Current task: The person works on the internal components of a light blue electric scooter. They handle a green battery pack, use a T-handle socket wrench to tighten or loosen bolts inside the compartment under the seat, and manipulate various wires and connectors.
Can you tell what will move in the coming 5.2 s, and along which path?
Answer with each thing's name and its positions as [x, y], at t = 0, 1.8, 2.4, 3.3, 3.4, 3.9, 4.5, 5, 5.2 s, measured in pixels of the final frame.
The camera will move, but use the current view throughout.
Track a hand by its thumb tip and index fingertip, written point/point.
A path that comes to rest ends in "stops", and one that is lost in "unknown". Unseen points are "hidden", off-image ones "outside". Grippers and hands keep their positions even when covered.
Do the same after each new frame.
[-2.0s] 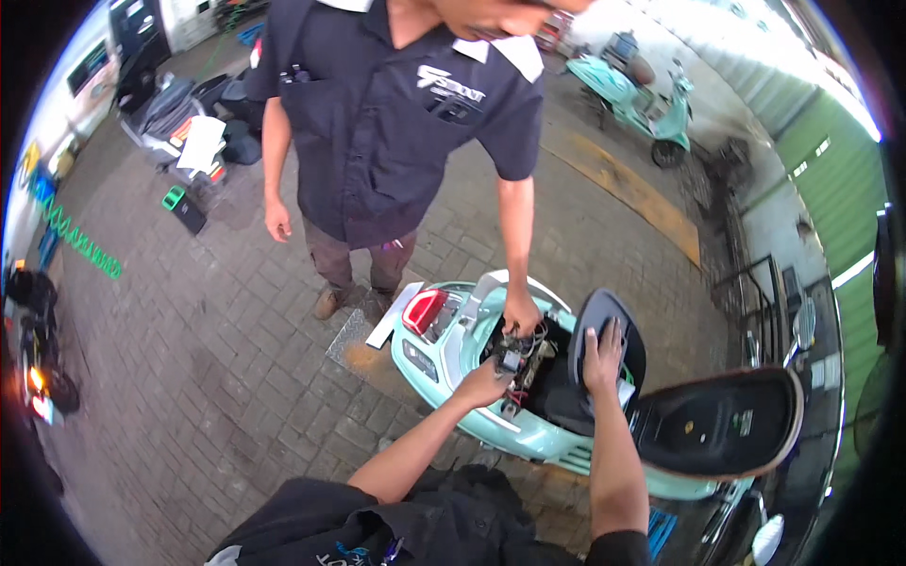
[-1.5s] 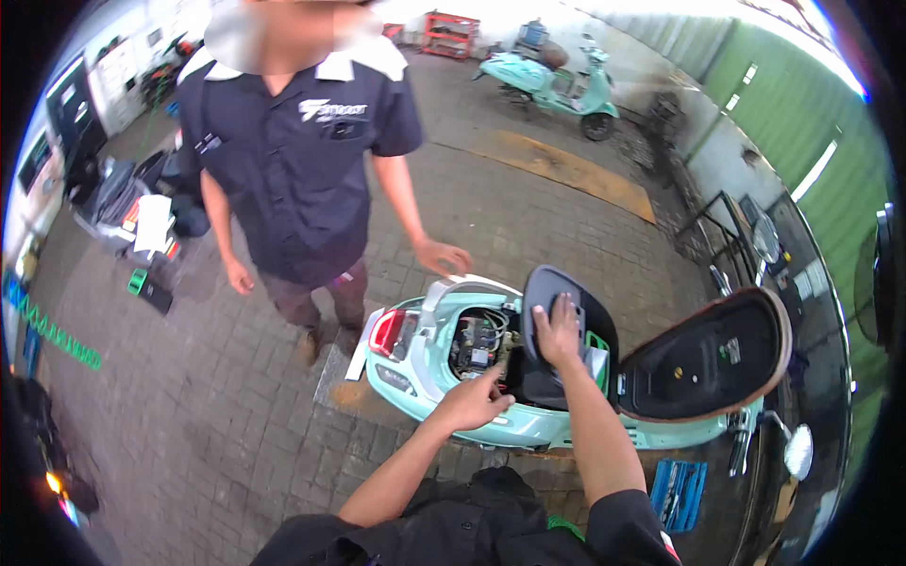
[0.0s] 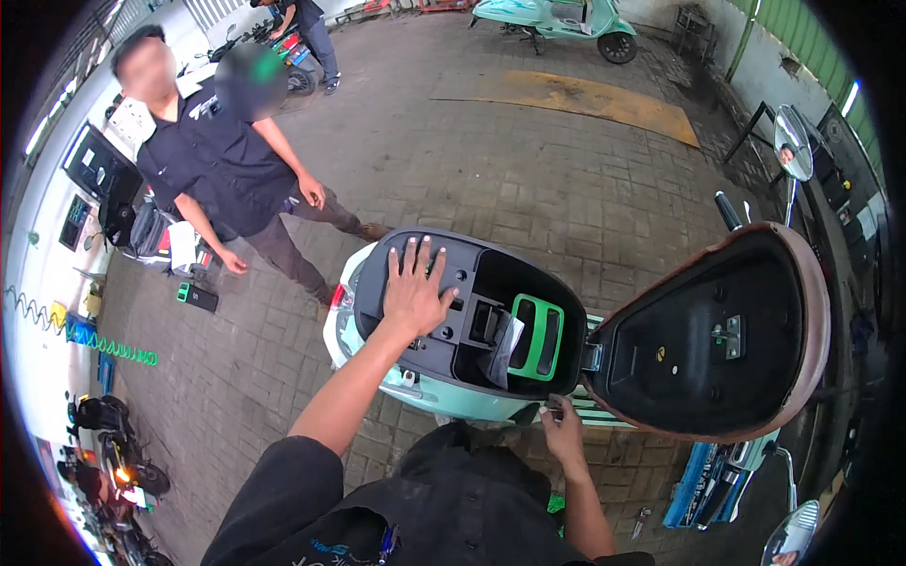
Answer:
black under-seat storage tub: [474, 314] [466, 309] [458, 302] [471, 312] [473, 316] [476, 322] [473, 315] [466, 327] [471, 324]
white and blue paper packet: [503, 350] [501, 354] [501, 328] [571, 436] [565, 472] hidden hidden hidden hidden
left hand: [453, 289]/[439, 248] [455, 304]/[436, 259] [459, 307]/[440, 264] [451, 306]/[436, 260] [446, 309]/[434, 262] [434, 300]/[426, 252] [441, 304]/[430, 258] [439, 313]/[420, 270] [439, 316]/[412, 280]
right hand: [542, 410]/[552, 397] [503, 368]/[537, 339] [493, 341]/[546, 304] [588, 453]/[596, 445] [575, 492]/[571, 491] [562, 435]/[568, 438] [513, 370]/[561, 348] [510, 358]/[545, 339] [475, 358]/[536, 340]

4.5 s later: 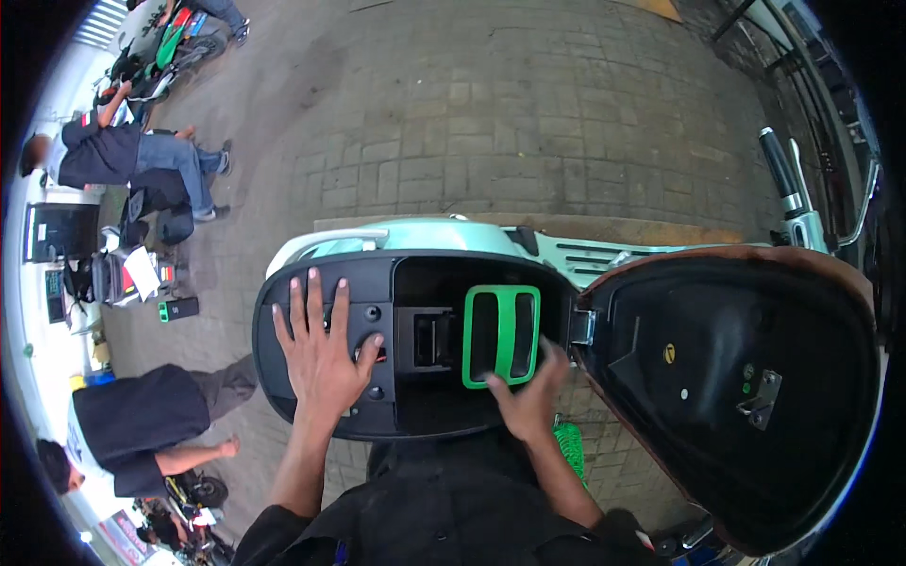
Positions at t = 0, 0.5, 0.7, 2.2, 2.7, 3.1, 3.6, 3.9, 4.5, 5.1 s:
black under-seat storage tub: [418, 344] [416, 347] [422, 343] [404, 338] [403, 325] [401, 326] [409, 334] [416, 332] [414, 328] [421, 323]
left hand: [374, 336]/[341, 283] [375, 349]/[337, 297] [374, 358]/[332, 312] [384, 345]/[352, 301] [374, 324]/[347, 293] [376, 339]/[346, 295] [382, 339]/[352, 301] [387, 346]/[360, 303] [355, 330]/[362, 291] [373, 313]/[362, 278]
right hand: [486, 379]/[546, 340] [484, 358]/[526, 323] [437, 378]/[514, 327] [488, 356]/[500, 334] [469, 345]/[487, 325] [467, 342]/[488, 321] [480, 352]/[503, 329] [489, 354]/[507, 333] [491, 340]/[508, 319] [486, 325]/[500, 308]

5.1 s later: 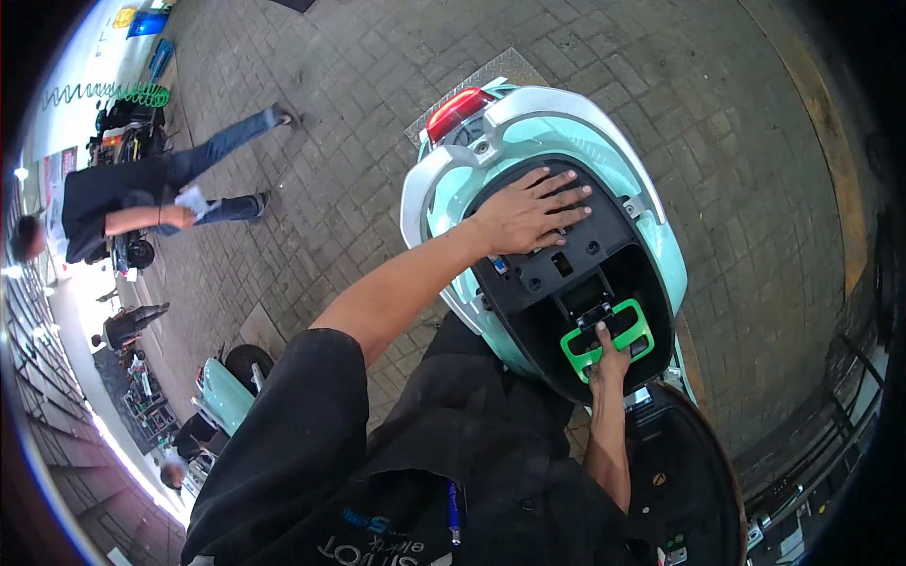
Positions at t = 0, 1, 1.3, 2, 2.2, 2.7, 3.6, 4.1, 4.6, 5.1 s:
black under-seat storage tub: [569, 279] [569, 283] [570, 299] [565, 272] [565, 266] [541, 281] [565, 263] [547, 272] [537, 280] [538, 281]
left hand: [559, 240]/[587, 210] [547, 233]/[570, 198] [545, 232]/[568, 196] [562, 220]/[580, 186] [570, 225]/[584, 190] [589, 219]/[596, 179] [559, 191]/[572, 154] [563, 206]/[578, 169] [576, 211]/[579, 170] [576, 211]/[579, 170]
right hand: [596, 326]/[610, 322] [597, 379]/[624, 388] [605, 361]/[630, 382] [614, 351]/[626, 341] [616, 337]/[624, 320] [641, 334]/[652, 324] [635, 410]/[637, 395] [600, 351]/[606, 343] [604, 348]/[613, 330] [604, 349]/[613, 333]

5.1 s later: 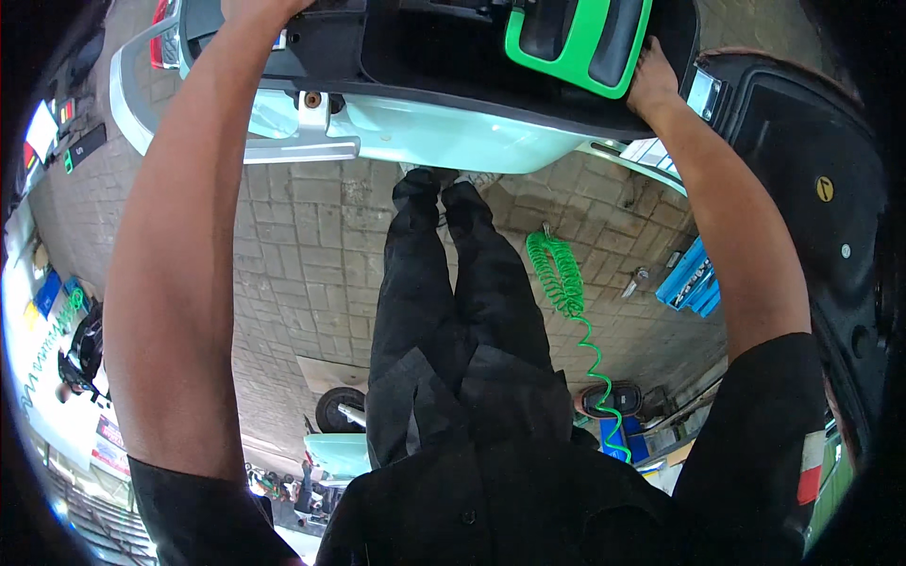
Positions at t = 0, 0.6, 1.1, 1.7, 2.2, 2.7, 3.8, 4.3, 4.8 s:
black under-seat storage tub: [446, 50] [438, 28] outside [440, 4] outside outside [440, 1] outside [448, 7]
right hand: [628, 83]/[619, 58] [612, 90]/[604, 59] [605, 86]/[600, 62] [606, 89]/[599, 64] [598, 85]/[593, 58] [595, 88]/[588, 64] [582, 95]/[583, 70] [592, 111]/[595, 74] [588, 105]/[585, 77]

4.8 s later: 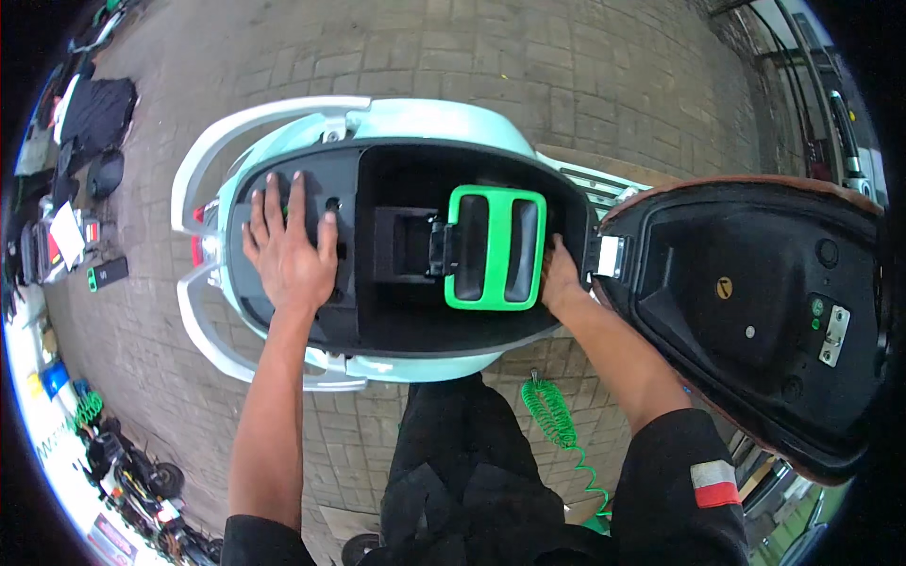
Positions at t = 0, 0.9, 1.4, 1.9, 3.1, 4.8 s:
black under-seat storage tub: [408, 248] [413, 274] [415, 278] [415, 264] [384, 249] [405, 253]
left hand: [322, 217]/[295, 176] [320, 237]/[286, 195] [325, 239]/[288, 200] [331, 232]/[295, 189] [334, 250]/[286, 218] [330, 229]/[298, 185]
right hand: [533, 282]/[528, 255] [521, 290]/[512, 273] [523, 295]/[515, 283] [522, 286]/[516, 276] [601, 196]/[609, 192] [532, 245]/[534, 220]

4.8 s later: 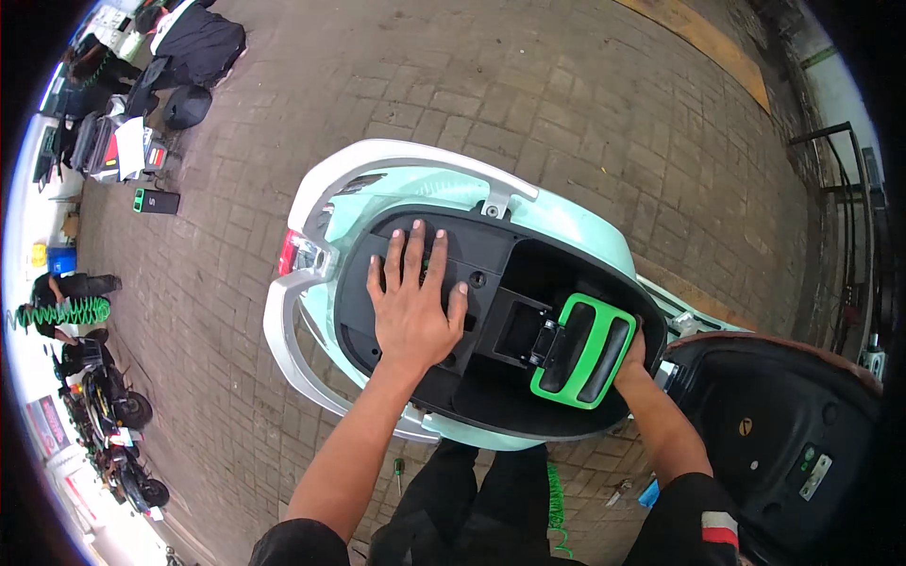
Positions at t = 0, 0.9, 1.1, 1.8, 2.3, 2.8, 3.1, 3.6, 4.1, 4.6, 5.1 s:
black under-seat storage tub: [495, 323] [517, 329] [518, 330] [519, 329] [513, 317] [496, 325] [495, 325] [501, 315] [503, 314] [492, 324] [513, 326]
left hand: [456, 288]/[440, 235] [450, 282]/[436, 231] [444, 279]/[433, 228] [439, 274]/[429, 224] [457, 277]/[444, 228] [458, 280]/[444, 230] [459, 278]/[444, 229] [461, 279]/[446, 230] [463, 276]/[449, 228] [456, 279]/[442, 230] [460, 285]/[442, 234]
right hand: [597, 344]/[604, 321] [605, 382]/[615, 377] [620, 394]/[623, 385] [619, 364]/[623, 362] [636, 316]/[627, 301] unknown

